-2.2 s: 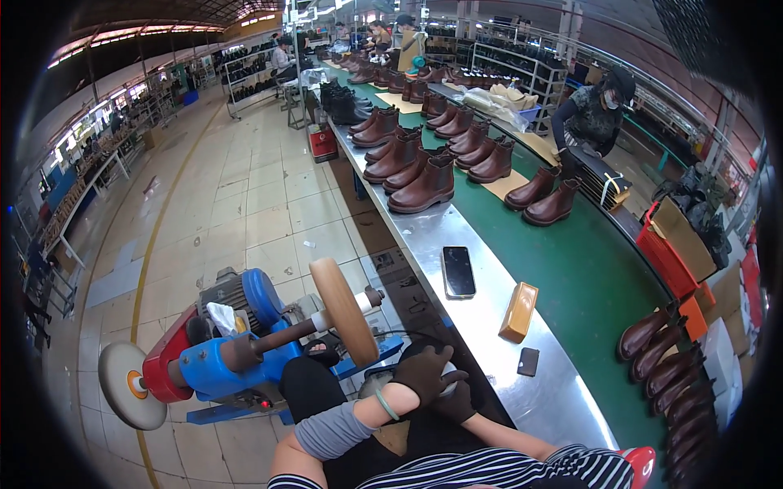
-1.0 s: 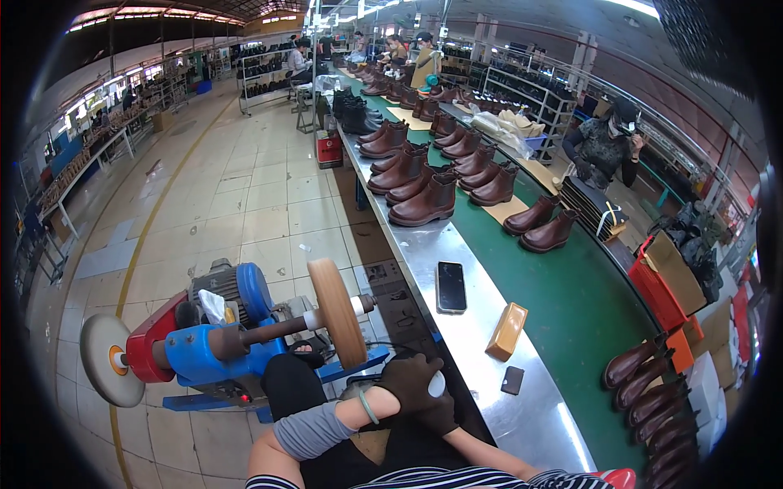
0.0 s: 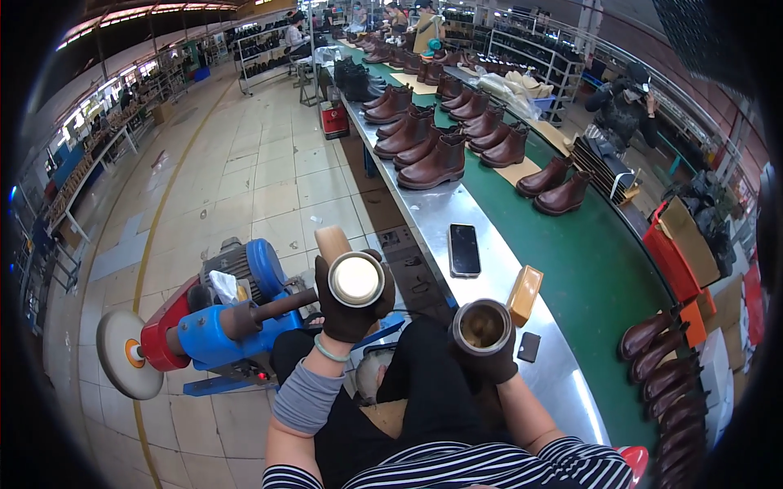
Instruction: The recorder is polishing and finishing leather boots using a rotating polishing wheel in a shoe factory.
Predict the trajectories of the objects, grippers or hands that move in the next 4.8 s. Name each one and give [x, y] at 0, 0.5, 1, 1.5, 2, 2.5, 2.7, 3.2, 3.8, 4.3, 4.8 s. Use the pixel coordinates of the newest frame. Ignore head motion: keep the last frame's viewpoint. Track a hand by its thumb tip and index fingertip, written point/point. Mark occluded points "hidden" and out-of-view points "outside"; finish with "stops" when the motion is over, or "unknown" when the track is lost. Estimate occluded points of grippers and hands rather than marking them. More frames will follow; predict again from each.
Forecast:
steel thermos flask: [481, 331] [501, 340] [513, 357] [532, 379] [609, 394] [522, 343] [457, 319] [433, 354] [426, 385] [424, 380] [424, 376]
grey thermos lid: [356, 280] [381, 289] [383, 287] [386, 289] [382, 294] [391, 291] [404, 300] [439, 343] [403, 389] [385, 385] [381, 372]
left hand: [312, 258]/[373, 257] [326, 266]/[387, 269] [327, 263]/[391, 268] [330, 264]/[394, 270] [331, 264]/[391, 270] [338, 280]/[388, 270] [386, 307]/[401, 278] [448, 346]/[427, 326] [440, 372]/[466, 339] [450, 372]/[471, 336] [452, 373]/[465, 338]
right hand: [450, 347]/[466, 312] [452, 353]/[469, 307] [462, 344]/[478, 301] [488, 353]/[523, 326] [504, 332]/[555, 305] [446, 371]/[453, 299] [429, 353]/[448, 305] [423, 366]/[438, 338] [433, 372]/[446, 345] [435, 375]/[450, 342] [436, 381]/[451, 346]

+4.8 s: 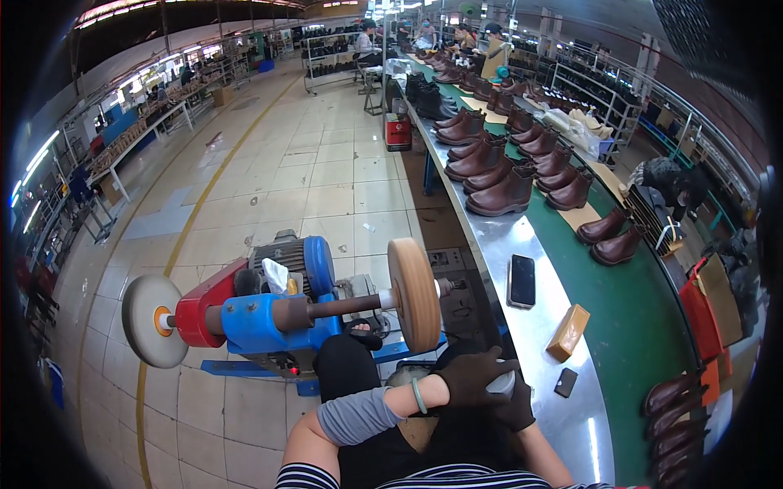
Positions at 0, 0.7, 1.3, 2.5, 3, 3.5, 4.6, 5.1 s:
steel thermos flask: [498, 394] [595, 409] [601, 457] stops
grey thermos lid: [500, 381] [626, 397] [635, 442] stops
left hand: [502, 397]/[520, 365] [470, 405]/[474, 374] [481, 397]/[489, 370] [449, 377]/[456, 372] [479, 416]/[493, 394] [449, 372]/[443, 354] [429, 417]/[424, 414] [436, 419]/[434, 417]
right hand: [480, 404]/[500, 372] [581, 405]/[602, 407] [585, 412]/[605, 415] [575, 362]/[603, 353] [578, 367]/[597, 363] [576, 366]/[593, 361] [581, 364]/[591, 359] [582, 360]/[593, 356]

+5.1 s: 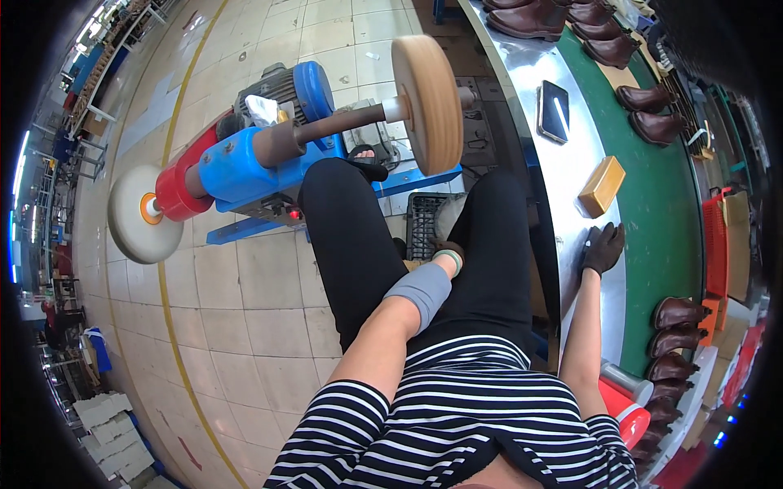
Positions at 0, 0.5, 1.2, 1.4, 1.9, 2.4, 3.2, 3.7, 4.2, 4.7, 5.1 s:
brown leather ankle boot: [657, 127] [657, 127] [657, 127] [657, 127] [663, 142] [676, 151] [532, 241] [438, 216] [432, 221] [446, 219] [444, 216]
left hand: [450, 262]/[447, 259] [461, 235]/[461, 222] [438, 253]/[431, 253] [458, 254]/[450, 254] [555, 185]/[557, 186] [680, 212]/[682, 170] [506, 207]/[501, 184] [407, 165]/[409, 159] [386, 176]/[397, 170] [399, 190]/[409, 185] [404, 178]/[413, 173]
right hand: [611, 224]/[621, 224] [603, 228]/[614, 228] [644, 189]/[637, 186] [637, 148]/[624, 153] [655, 147]/[645, 146] [673, 188]/[669, 184] [515, 177]/[503, 177] [436, 143]/[427, 140] [433, 140]/[419, 145] [437, 143]/[418, 159] [440, 137]/[424, 144]

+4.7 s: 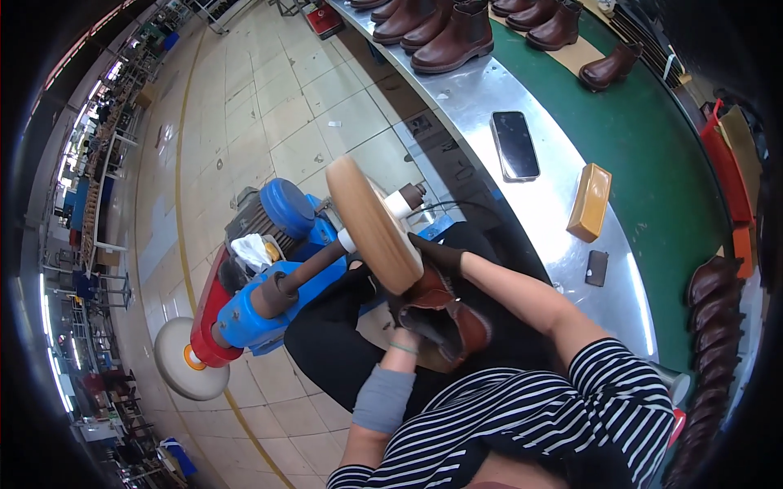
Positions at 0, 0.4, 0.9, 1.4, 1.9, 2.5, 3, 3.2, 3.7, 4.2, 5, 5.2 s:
brown leather ankle boot: [440, 312] [436, 312] [488, 294] [482, 303] [418, 330] [434, 340] [422, 302] [437, 324] [430, 310] [463, 303] [465, 285] [467, 270]
left hand: [398, 279]/[407, 268] [397, 270]/[405, 258] [444, 273]/[457, 268] [391, 271]/[418, 251] [397, 286]/[413, 276] [412, 324]/[431, 312] [437, 297]/[437, 276] [418, 302]/[429, 287] [396, 290]/[408, 276] [434, 285]/[447, 274] unknown
right hand: [412, 234]/[402, 248] [413, 226]/[403, 231] [513, 310]/[501, 283] [511, 326]/[498, 290] [462, 345]/[417, 306] [485, 300]/[486, 269] [426, 259]/[423, 267] [432, 265]/[427, 259] [420, 225]/[408, 232] [460, 244]/[446, 226] [432, 309]/[416, 289] [432, 313]/[414, 306]

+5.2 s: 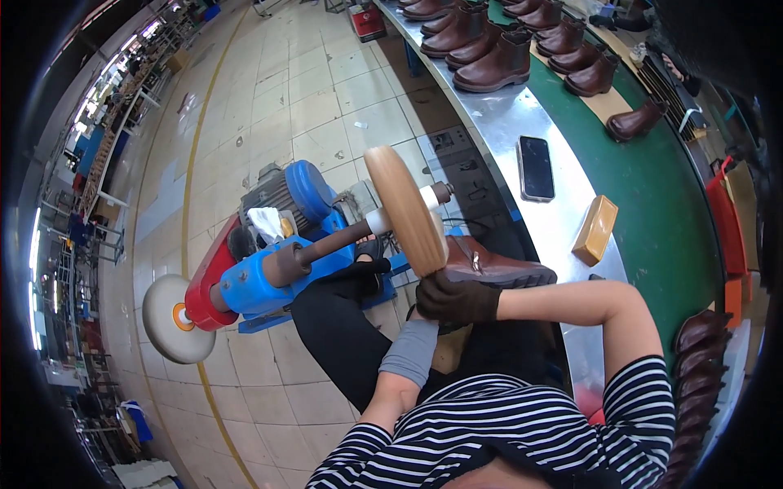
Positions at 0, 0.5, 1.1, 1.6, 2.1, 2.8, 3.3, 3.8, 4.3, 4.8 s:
brown leather ankle boot: [483, 267] [481, 268] [446, 271] [474, 294] [452, 308] [701, 267] [698, 308] [697, 315] stops
brown leather ankle boot: [635, 121] [635, 121] [635, 121] [635, 121] [635, 121] [635, 121] [635, 121] [635, 121] [658, 140] [521, 280]
right hand: [438, 308]/[423, 298] [468, 313]/[445, 300] [486, 279]/[465, 247] [526, 313]/[525, 284] [511, 312]/[493, 290] [693, 297]/[685, 268] [677, 321]/[679, 309] [629, 143]/[609, 146] [658, 160]/[657, 161] [535, 217]/[531, 204]

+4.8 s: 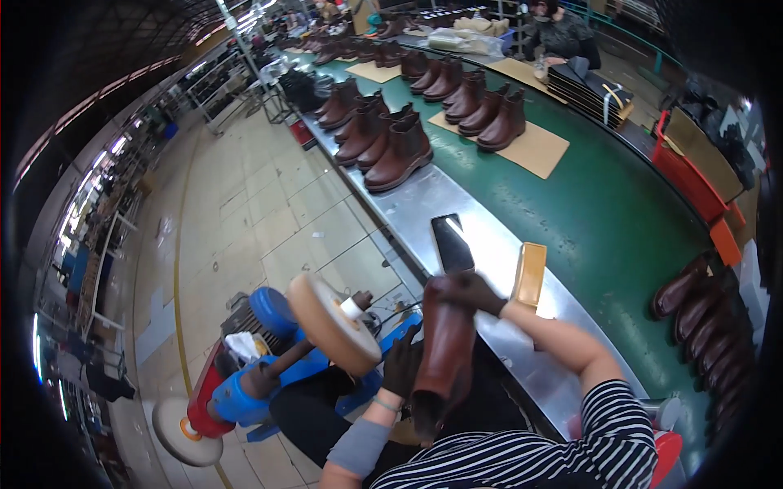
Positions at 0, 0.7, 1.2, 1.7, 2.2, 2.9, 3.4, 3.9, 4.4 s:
brown leather ankle boot: [443, 355] [409, 380] [407, 378] [405, 375] [406, 378] [422, 387] [407, 360] [404, 399] [421, 386]
left hand: [413, 347]/[422, 336] [370, 364]/[380, 353] [362, 366]/[373, 354] [359, 359]/[369, 348] [355, 353]/[366, 343] [396, 352]/[405, 347] [352, 347]/[367, 333] [364, 363]/[376, 352] [379, 368]/[389, 358]
right hand: [445, 295]/[446, 281] [394, 314]/[379, 337] [406, 299]/[378, 318] [403, 297]/[377, 313] [398, 296]/[380, 312] [459, 416]/[434, 364] [420, 368]/[407, 366] [433, 413]/[384, 381] [485, 403]/[440, 366]

